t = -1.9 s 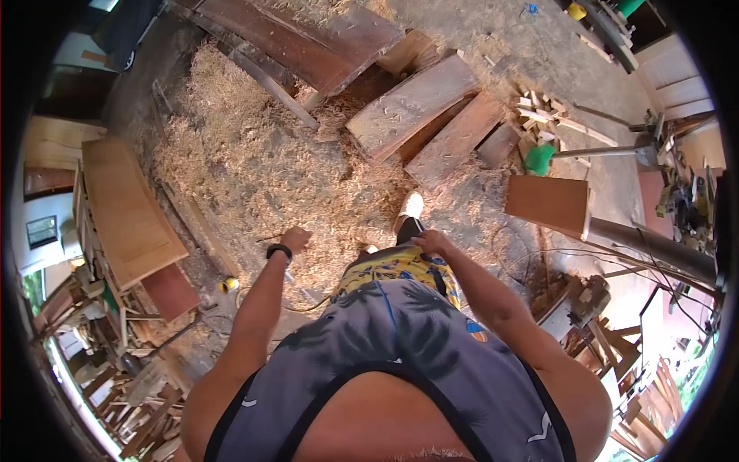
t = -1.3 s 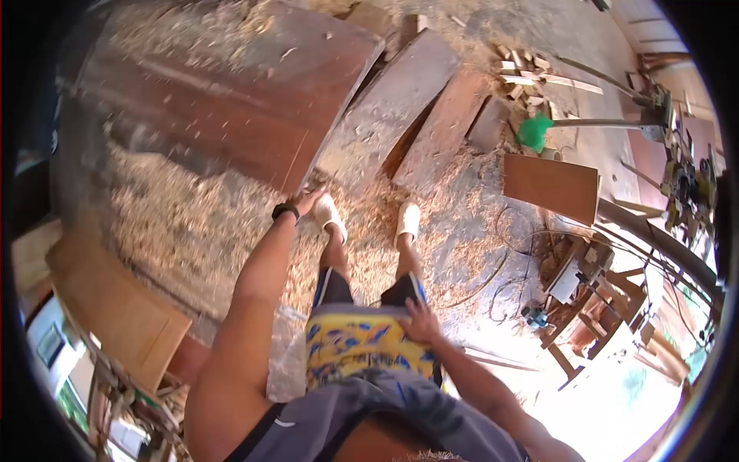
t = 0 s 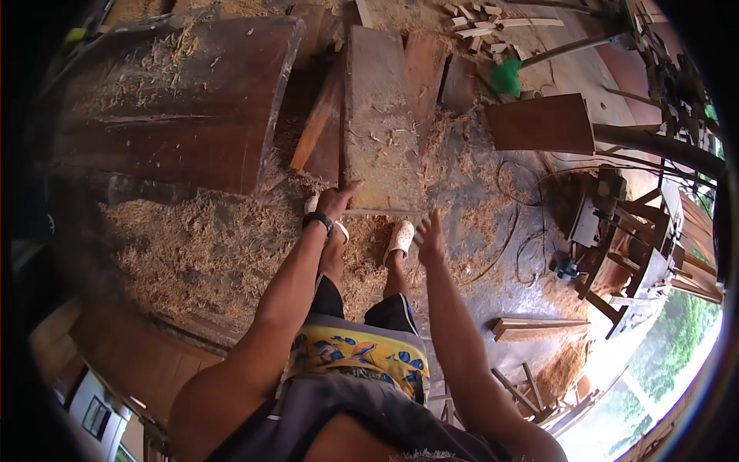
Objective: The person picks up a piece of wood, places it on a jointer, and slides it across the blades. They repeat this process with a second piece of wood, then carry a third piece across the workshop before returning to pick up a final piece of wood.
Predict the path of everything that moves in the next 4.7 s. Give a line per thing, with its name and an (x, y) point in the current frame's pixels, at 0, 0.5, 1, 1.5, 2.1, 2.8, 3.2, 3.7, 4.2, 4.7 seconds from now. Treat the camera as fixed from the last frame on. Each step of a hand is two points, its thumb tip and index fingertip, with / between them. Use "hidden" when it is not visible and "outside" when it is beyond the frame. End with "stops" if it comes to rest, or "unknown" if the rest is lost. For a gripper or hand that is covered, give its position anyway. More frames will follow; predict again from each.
wide reddish-brown wooden plank: (381, 121) (433, 193) (444, 193) (447, 168) (482, 200) (325, 270) (304, 214) (206, 161) (122, 138) (102, 128)
left hand: (362, 181)/(345, 203) (474, 239)/(444, 221) (510, 243)/(498, 231) (471, 220)/(462, 184) (503, 223)/(489, 201) (203, 293)/(195, 255) (162, 185)/(155, 176) (108, 174)/(88, 176) (107, 168)/(92, 172) (80, 155)/(71, 161)
right hand: (438, 210)/(430, 214) (445, 248)/(419, 252) (456, 249)/(429, 251) (445, 213)/(417, 208) (488, 267)/(478, 268) (496, 266)/(469, 260) (506, 268)/(490, 256) (383, 172)/(373, 178) (166, 217)/(153, 166) (107, 180)/(99, 148)

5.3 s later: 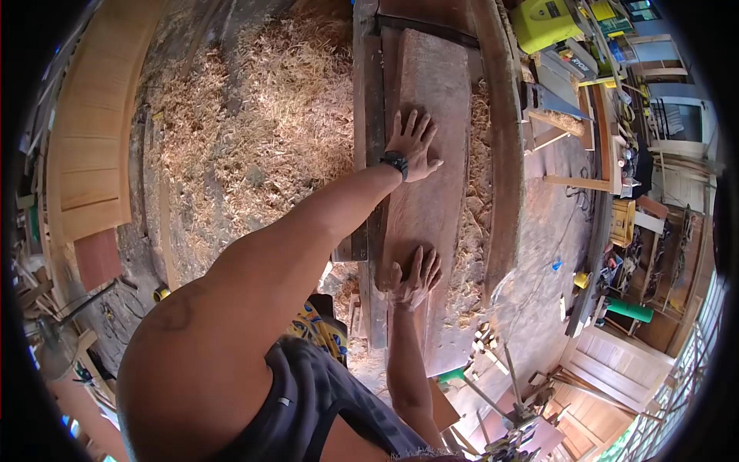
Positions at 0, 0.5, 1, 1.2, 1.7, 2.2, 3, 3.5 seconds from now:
wide reddish-brown wooden plank: (427, 159) (434, 151) (436, 112) (436, 95) (442, 77) (443, 71) (440, 57) (436, 53)
left hand: (439, 160)/(434, 123) (444, 134)/(435, 98) (446, 100)/(435, 68) unknown
right hand: (395, 263)/(423, 247) (403, 246)/(430, 229) (409, 207)/(435, 193) (410, 184)/(437, 172) (408, 161)/(436, 153) (412, 151)/(439, 141) (411, 133)/(437, 127) (411, 124)/(436, 118)

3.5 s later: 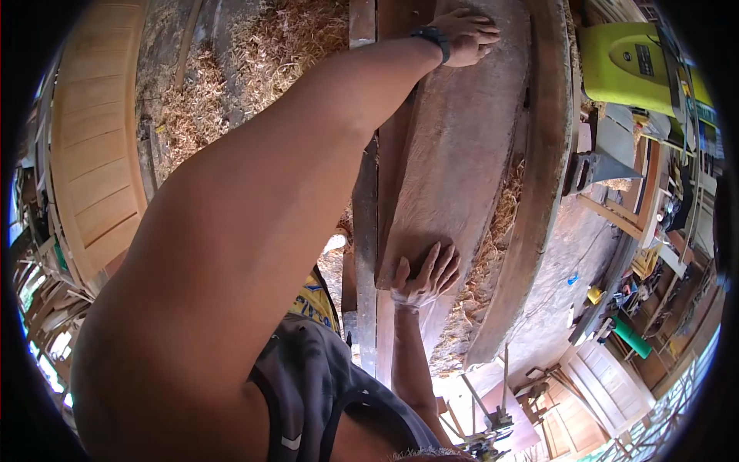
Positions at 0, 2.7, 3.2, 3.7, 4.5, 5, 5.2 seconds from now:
wide reddish-brown wooden plank: (460, 136) hidden hidden hidden outside outside outside

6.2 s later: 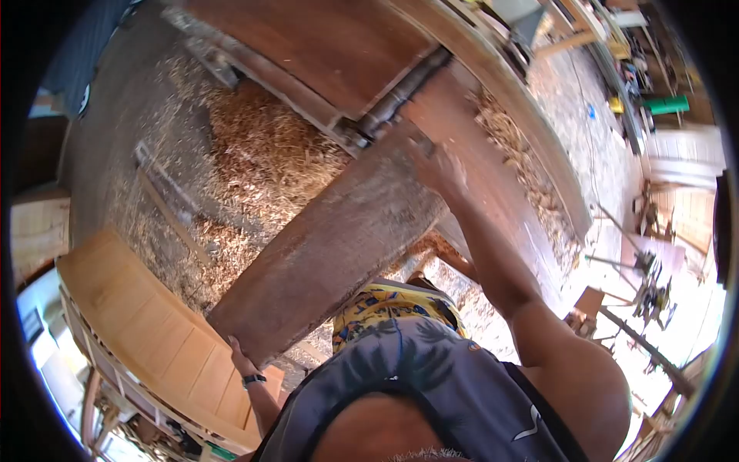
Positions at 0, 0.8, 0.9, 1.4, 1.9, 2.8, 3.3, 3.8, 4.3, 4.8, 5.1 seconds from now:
wide reddish-brown wooden plank: (333, 245) (509, 262) (515, 258) (520, 243) (514, 225) (502, 208) (501, 198) (501, 183) (498, 179) (486, 171) (480, 163)
left hand: (229, 336)/(239, 329) (477, 214)/(454, 210) (483, 205)/(462, 198) (509, 192)/(494, 170) (501, 169)/(483, 145) (481, 142)/(462, 116) (481, 135)/(461, 107) unknown
right hand: (409, 145)/(435, 152) (544, 304)/(555, 305) (551, 302)/(554, 310) (545, 300)/(555, 287) (529, 294)/(538, 270) (522, 277)/(531, 255) (518, 272)/(529, 249) (513, 268)/(524, 245) (507, 264)/(520, 241) (504, 259)/(515, 236) (498, 257)/(512, 234)

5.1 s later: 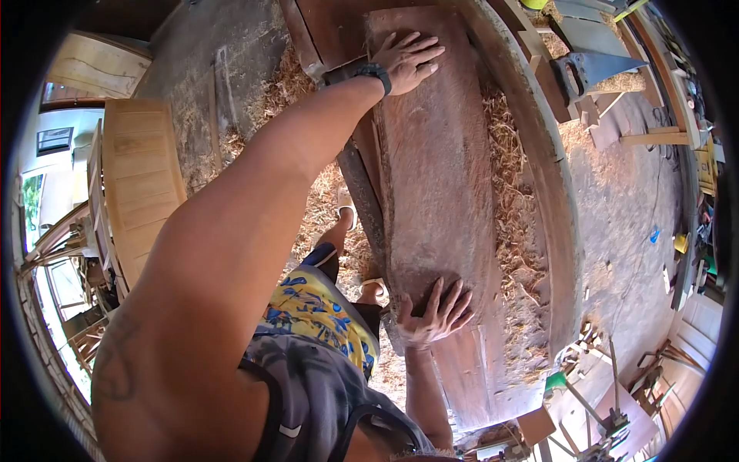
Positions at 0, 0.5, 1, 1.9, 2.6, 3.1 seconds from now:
wide reddish-brown wooden plank: (436, 162) (429, 140) (421, 118) (393, 90) (387, 73) (381, 63)
left hand: (434, 69)/(440, 48) (426, 52)/(435, 34) (419, 37)/(428, 24) (398, 10)/(408, 0) outside outside
right hand: (407, 294)/(443, 279) (400, 278)/(438, 262) (393, 261)/(432, 245) (382, 231)/(420, 210) (379, 204)/(415, 182) (383, 179)/(417, 155)

